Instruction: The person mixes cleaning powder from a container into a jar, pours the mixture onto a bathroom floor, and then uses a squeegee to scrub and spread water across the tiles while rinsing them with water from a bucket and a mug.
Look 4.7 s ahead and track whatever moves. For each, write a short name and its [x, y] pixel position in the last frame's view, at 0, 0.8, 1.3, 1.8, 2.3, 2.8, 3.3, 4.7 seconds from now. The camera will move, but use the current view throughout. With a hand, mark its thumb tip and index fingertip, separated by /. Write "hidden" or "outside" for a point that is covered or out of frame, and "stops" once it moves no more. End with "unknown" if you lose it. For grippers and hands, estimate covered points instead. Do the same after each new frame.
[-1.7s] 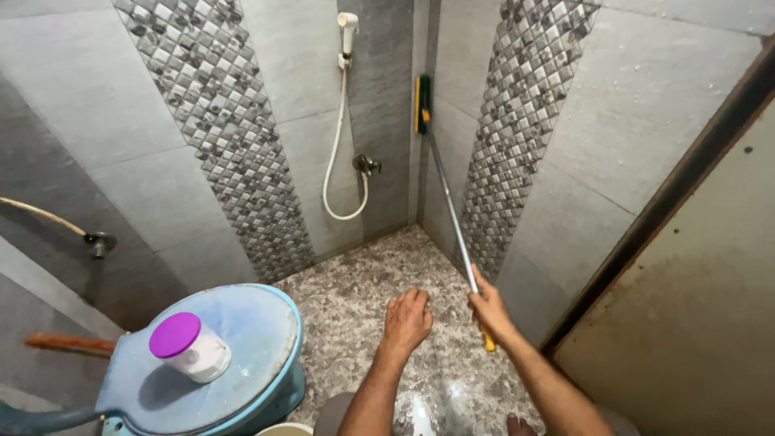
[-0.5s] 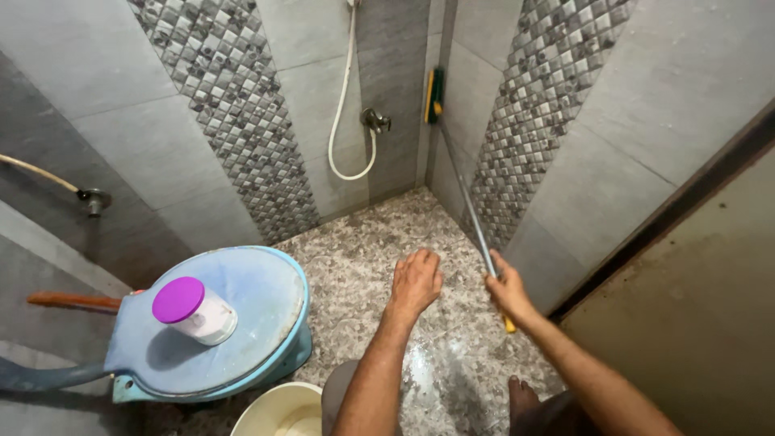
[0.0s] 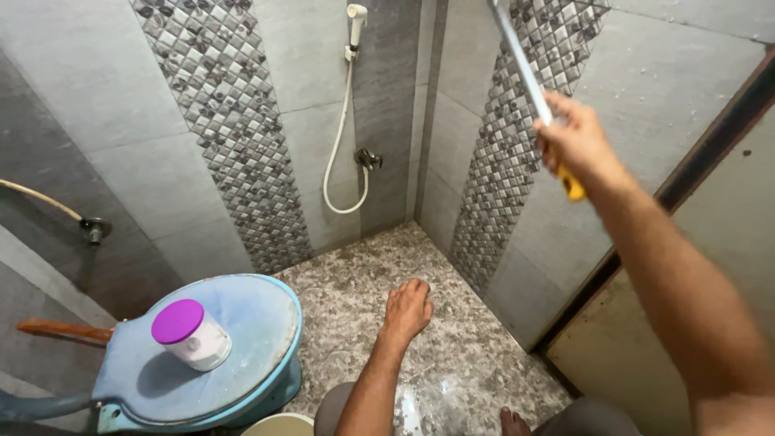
long-handled green and yellow squeegee brush: [518, 55] [511, 87] [452, 241] [439, 253] [443, 271] [470, 190] [444, 70] [596, 137]
left hand: [428, 303]/[426, 291] [433, 310]/[431, 299] [437, 317]/[437, 299] [454, 323]/[453, 311] [462, 341]/[463, 328] [491, 323]/[473, 296] [442, 171]/[423, 145] [574, 347]/[563, 314]
right hand: [535, 129]/[533, 99] [531, 156]/[532, 125] [470, 313]/[473, 290] [453, 330]/[455, 317] [452, 331]/[454, 342] [469, 288]/[466, 294] [487, 298]/[480, 290] [507, 288]/[499, 278]

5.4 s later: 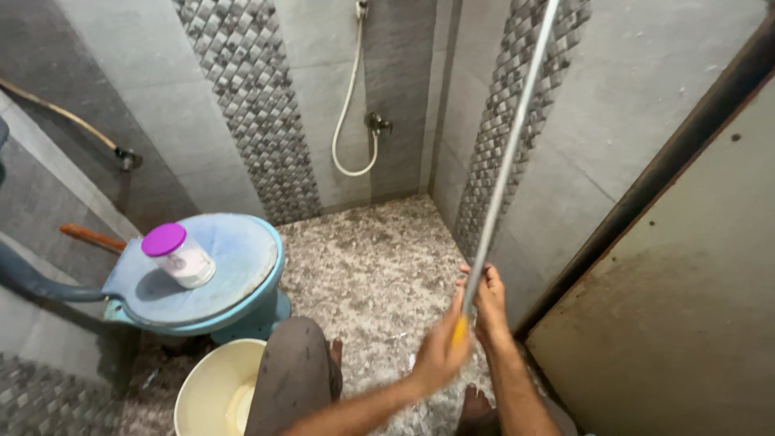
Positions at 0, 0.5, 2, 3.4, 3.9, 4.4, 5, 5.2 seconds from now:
long-handled green and yellow squeegee brush: [515, 136] [525, 192] [563, 207] [458, 195] [395, 109] [386, 57] [369, 60] [397, 44]
left hand: [466, 332]/[455, 286] [449, 370]/[442, 321] [426, 395]/[425, 363] [440, 330]/[440, 311] [387, 225]/[379, 203] [371, 137]/[366, 119] [359, 140]/[351, 114] [391, 92]/[383, 64]
right hand: [474, 270]/[472, 264] [489, 264]/[482, 259] [504, 265]/[477, 260] [479, 265]/[470, 258] [457, 271]/[456, 261] [446, 271]/[446, 263] [443, 280]/[443, 269] [442, 281]/[444, 269]

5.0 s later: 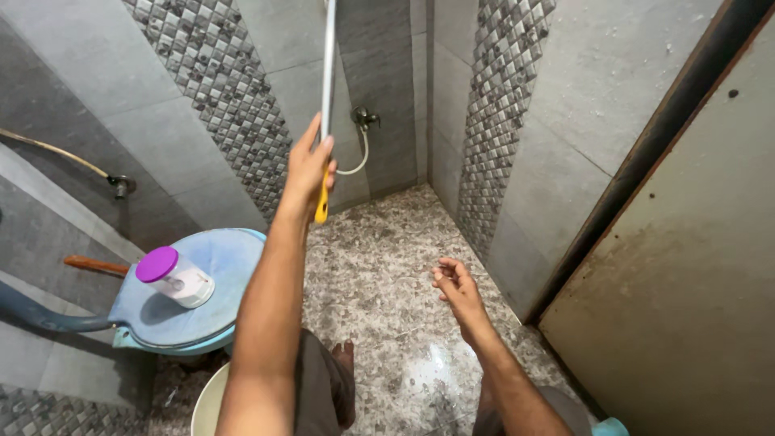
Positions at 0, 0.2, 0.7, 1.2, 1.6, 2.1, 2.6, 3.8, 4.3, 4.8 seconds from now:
long-handled green and yellow squeegee brush: [329, 55] [357, 34] [300, 66] [379, 53] [349, 99] [355, 114] [396, 116] [393, 159] [370, 189] [389, 210]
left hand: [331, 141]/[320, 114] [357, 86]/[346, 57] [306, 148]/[294, 120] [377, 109]/[368, 80] [356, 200]/[345, 176] [366, 220]/[356, 198] [389, 204]/[382, 182] [389, 259]/[381, 240] [379, 296]/[369, 279] [389, 302]/[380, 286]
right hand: [438, 275]/[439, 263] [438, 276]/[439, 263] [434, 282]/[436, 269] [430, 282]/[431, 269] [423, 289]/[423, 272] [422, 287]/[424, 272] [424, 289]/[425, 274] [416, 293]/[416, 276] [411, 298]/[411, 281] [406, 298]/[407, 280]

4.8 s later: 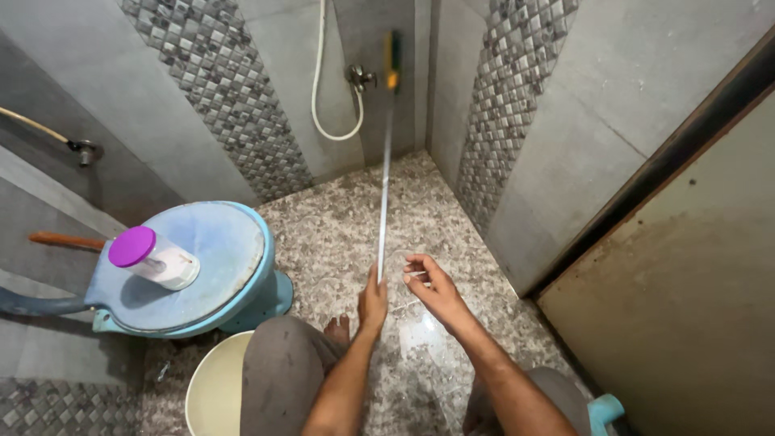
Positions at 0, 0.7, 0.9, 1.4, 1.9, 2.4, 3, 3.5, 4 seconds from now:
long-handled green and yellow squeegee brush: [385, 182] [382, 211] [389, 203] [383, 230] [406, 212] [377, 239] [379, 216] [373, 224] [394, 215]
left hand: [385, 280]/[375, 262] [383, 296]/[372, 279] [388, 287]/[378, 271] [388, 291]/[379, 280] [411, 265]/[404, 255] [366, 320]/[347, 310] [361, 290]/[352, 291] [360, 312]/[349, 308] [372, 296]/[365, 291]
right hand: [407, 280]/[408, 261] [400, 286]/[400, 267] [397, 287]/[397, 267] [389, 294]/[389, 272] [385, 299]/[385, 278] [381, 302]/[382, 279] [376, 309]/[374, 287] [379, 330]/[371, 307] [378, 338]/[369, 315]

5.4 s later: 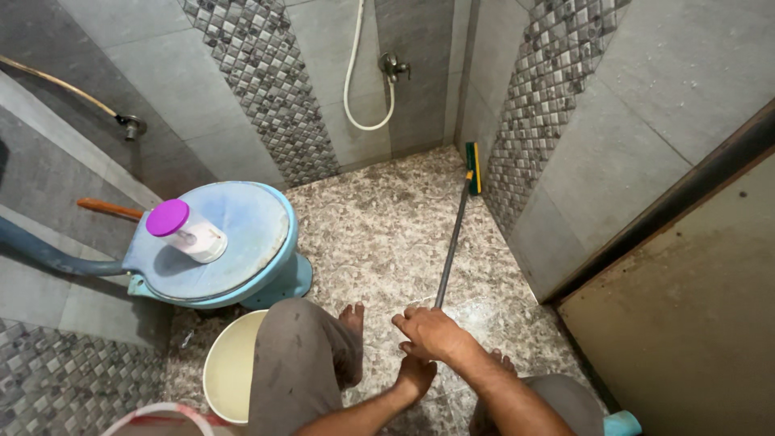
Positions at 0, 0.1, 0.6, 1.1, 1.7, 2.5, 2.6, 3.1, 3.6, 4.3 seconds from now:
long-handled green and yellow squeegee brush: [455, 240] [452, 238] [463, 253] [458, 241] [454, 242] [462, 307] [464, 304] [461, 283] [500, 359] [499, 365]
left hand: [440, 351]/[439, 346] [446, 342]/[446, 338] [450, 345]/[451, 338] [455, 339]/[456, 329] [443, 353]/[443, 335] [419, 422]/[424, 402] [409, 415]/[413, 396] [455, 368]/[458, 353] outside outside
right hand: [405, 350]/[400, 325] [405, 349]/[400, 325] [406, 339]/[399, 318] [422, 327]/[410, 310] [428, 338]/[417, 316] [439, 344]/[422, 318] [439, 343]/[421, 317] [459, 384]/[432, 332] [464, 424]/[482, 418] outside

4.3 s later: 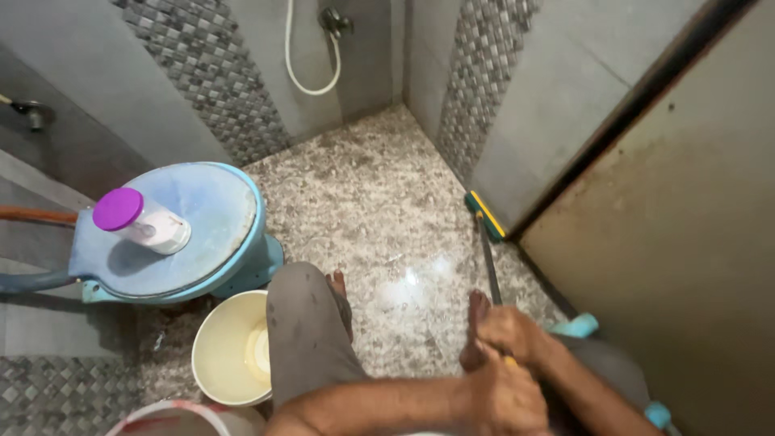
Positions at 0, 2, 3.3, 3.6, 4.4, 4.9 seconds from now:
long-handled green and yellow squeegee brush: [492, 276] [502, 287] [475, 258] [438, 217] [387, 154] [393, 143]
right hand: [479, 347]/[490, 344] [517, 379]/[526, 369] [469, 310]/[482, 316] [435, 266]/[440, 258] [432, 274]/[428, 241] [416, 279]/[408, 247]

